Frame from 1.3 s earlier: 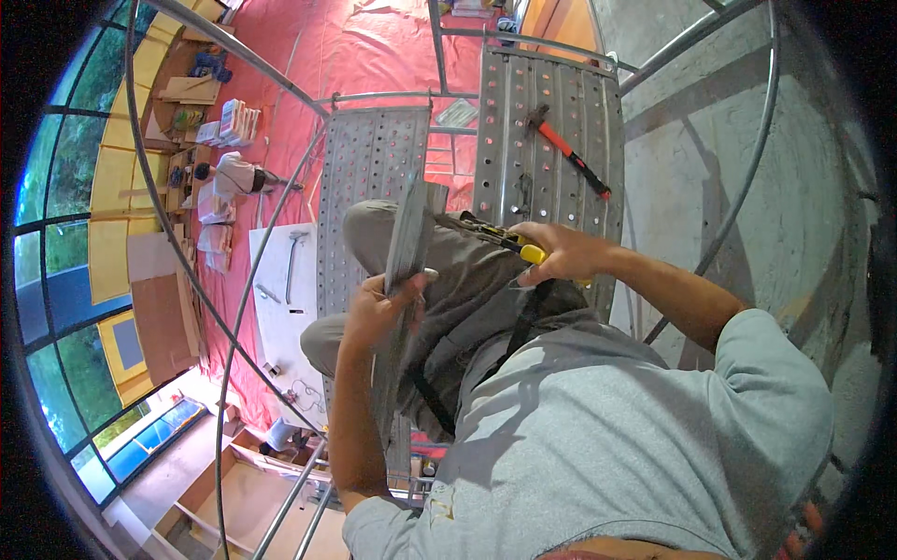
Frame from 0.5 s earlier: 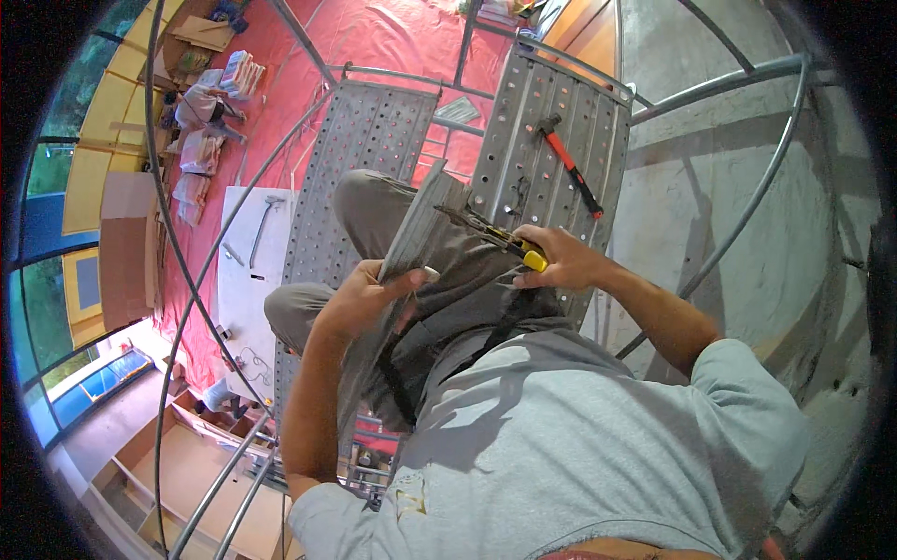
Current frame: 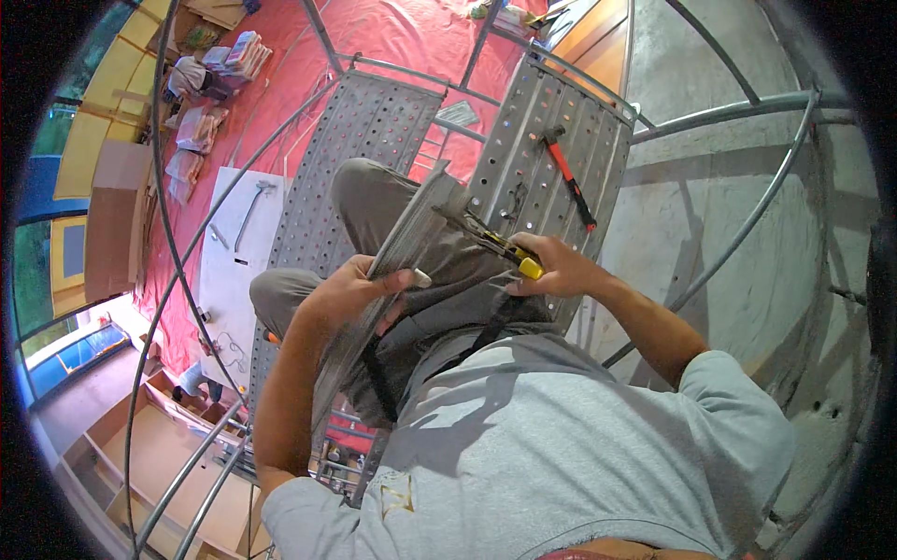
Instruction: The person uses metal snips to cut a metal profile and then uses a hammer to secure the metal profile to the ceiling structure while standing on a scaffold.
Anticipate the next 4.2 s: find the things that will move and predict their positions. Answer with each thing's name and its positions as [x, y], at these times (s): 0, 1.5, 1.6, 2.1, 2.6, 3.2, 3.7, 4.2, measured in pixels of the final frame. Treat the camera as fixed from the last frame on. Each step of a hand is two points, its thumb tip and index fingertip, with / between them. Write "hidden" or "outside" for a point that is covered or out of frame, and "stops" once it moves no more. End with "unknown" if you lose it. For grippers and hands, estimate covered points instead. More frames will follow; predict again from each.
grey metal profile: [387, 269] [421, 267] [422, 269] [417, 270] stops
left hand: [413, 275]/[422, 288] [426, 290]/[416, 239] [430, 291]/[416, 240] [425, 288]/[410, 239] [424, 286]/[406, 235] [429, 295]/[417, 242] [435, 302]/[442, 250] [430, 314]/[447, 255]

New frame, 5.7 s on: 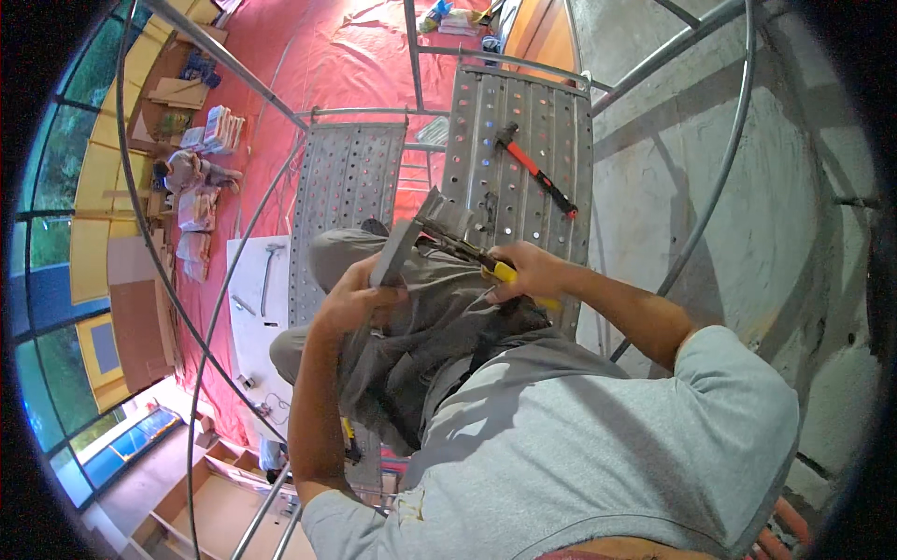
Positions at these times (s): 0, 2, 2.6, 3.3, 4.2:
grey metal profile: [388, 266] [292, 248] [263, 144] [383, 84] outside
yellow-handled metal snips: [488, 263] [541, 241] stops
claw hammer with red and black handle: [534, 169] [540, 163] [472, 159] [609, 199] [726, 169]
left hand: [403, 294]/[412, 268] [321, 269]/[297, 225] [363, 175]/[275, 107] [404, 291]/[348, 194] [266, 31]/[257, 6]
right hand: [493, 300]/[496, 275] [528, 170]/[546, 166] [426, 186]/[419, 162] [453, 198]/[368, 168] [719, 172]/[730, 178]

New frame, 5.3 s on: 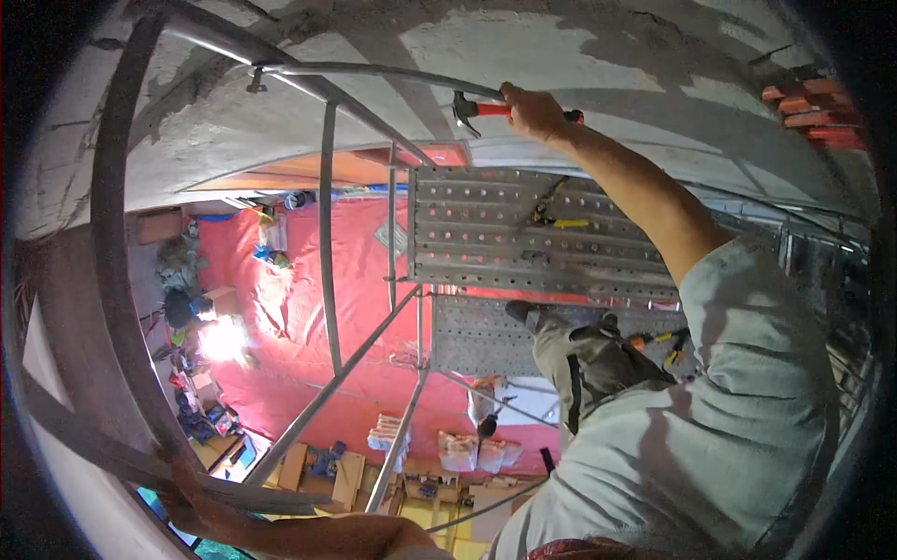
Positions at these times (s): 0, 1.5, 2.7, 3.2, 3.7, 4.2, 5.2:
grey metal profile: [147, 472] [242, 486] [104, 421] hidden hidden hidden hidden
claw hammer with red and black handle: [512, 112] [518, 111] [502, 117] [496, 122] [491, 121] [487, 120] hidden
left hand: [158, 449]/[139, 461] [179, 446]/[184, 469] [187, 464]/[159, 469] unknown
right hand: [507, 108]/[507, 92] [514, 114]/[516, 94] [508, 118]/[499, 99] [497, 119]/[489, 101] [495, 121]/[491, 111] [489, 117]/[485, 107] unknown

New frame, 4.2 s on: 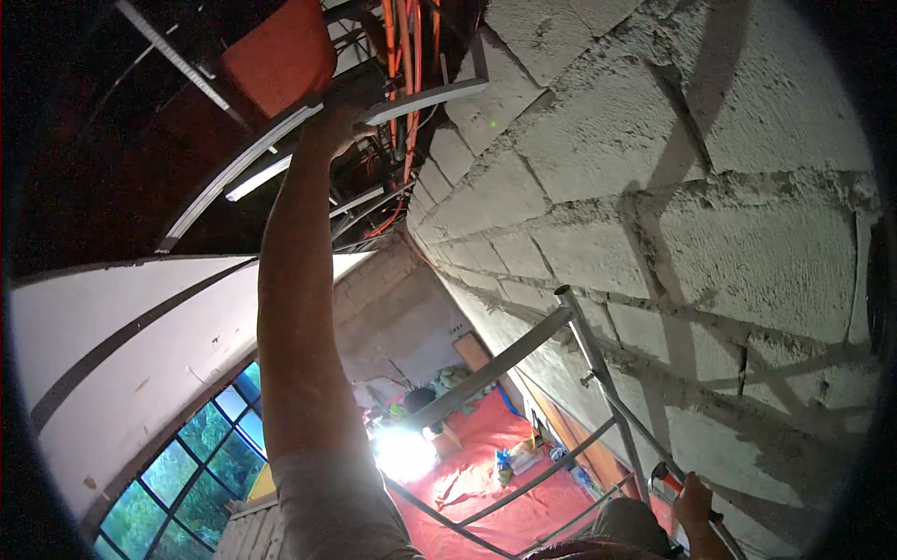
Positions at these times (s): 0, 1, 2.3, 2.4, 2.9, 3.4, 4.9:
grey metal profile: [362, 118] [367, 112] [333, 105] [319, 118] [322, 110] [333, 191] [460, 351]
claw hammer with red and black handle: [683, 491] [600, 267] [389, 61] [371, 71] [351, 77] [403, 169] [478, 378]
left hand: [378, 132]/[369, 111] [379, 122]/[366, 95] [291, 132]/[268, 126] [279, 142]/[255, 145] [282, 135]/[266, 136] [355, 233]/[353, 221] [444, 366]/[449, 365]
right hand: [685, 490]/[689, 483] [559, 253]/[572, 255] [384, 80]/[378, 55] [357, 98]/[351, 71] [325, 94]/[355, 88] [363, 175]/[392, 185] [449, 367]/[463, 385]

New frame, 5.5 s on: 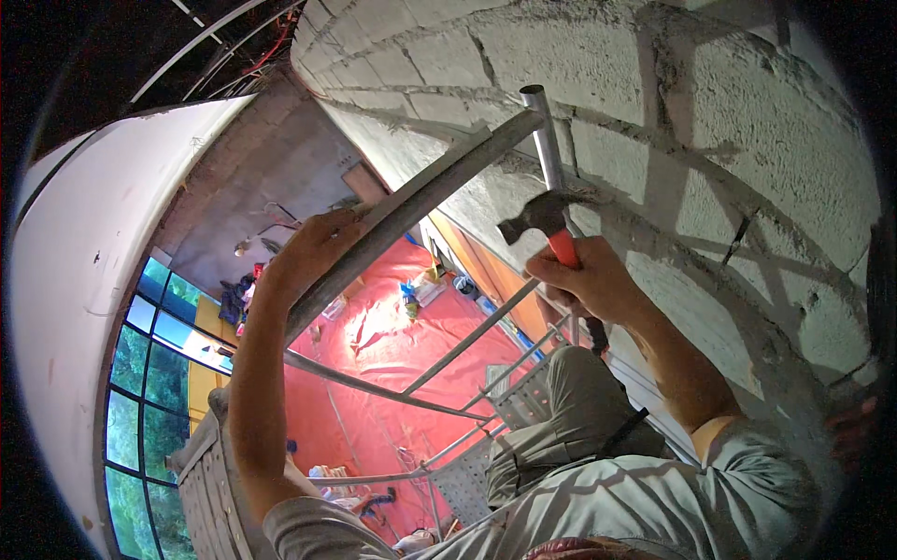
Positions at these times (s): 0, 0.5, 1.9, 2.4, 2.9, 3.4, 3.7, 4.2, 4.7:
claw hammer with red and black handle: [572, 266] [531, 279] [437, 227] [437, 247] [426, 231] [463, 198] [462, 206] [448, 203] [457, 178]
left hand: [364, 230]/[371, 219] [363, 251]/[373, 231] [374, 263]/[368, 237] [371, 263]/[370, 237] [372, 262]/[369, 239] [372, 262]/[361, 245] [376, 264]/[366, 244] [380, 251]/[374, 225] [382, 249]/[378, 227]
right hand: [533, 264]/[551, 289] [505, 279]/[507, 268] [440, 250]/[444, 233] [445, 252]/[452, 241] [433, 250]/[433, 233] [466, 219]/[465, 194] [469, 223]/[465, 201] [454, 227]/[450, 201] [458, 216]/[451, 174]

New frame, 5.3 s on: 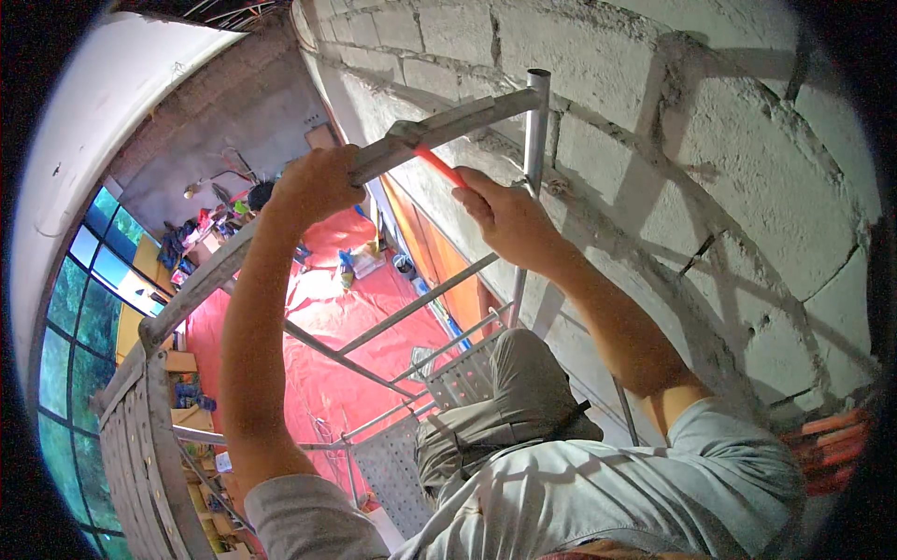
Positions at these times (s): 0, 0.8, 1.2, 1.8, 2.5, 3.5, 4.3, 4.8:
grey metal profile: [376, 157] [375, 157] [377, 155] [396, 146] [401, 146] [423, 138] [423, 132] [414, 138]
claw hammer with red and black handle: [455, 179] [474, 171] [468, 177] [485, 165] [544, 121] [501, 157] [498, 159] [492, 174]
left hand: [355, 190]/[351, 167] [367, 194]/[353, 162] [391, 183]/[380, 145] [388, 174]/[387, 147] [386, 173]/[387, 147] [428, 159]/[416, 135] [415, 159]/[409, 140] [407, 160]/[403, 140]
right hand: [455, 194]/[455, 171] [479, 179]/[481, 162] [467, 195]/[470, 180] [487, 180]/[488, 163] [528, 145]/[526, 134] [501, 173]/[500, 158] [500, 181]/[502, 161] [499, 185]/[500, 172]

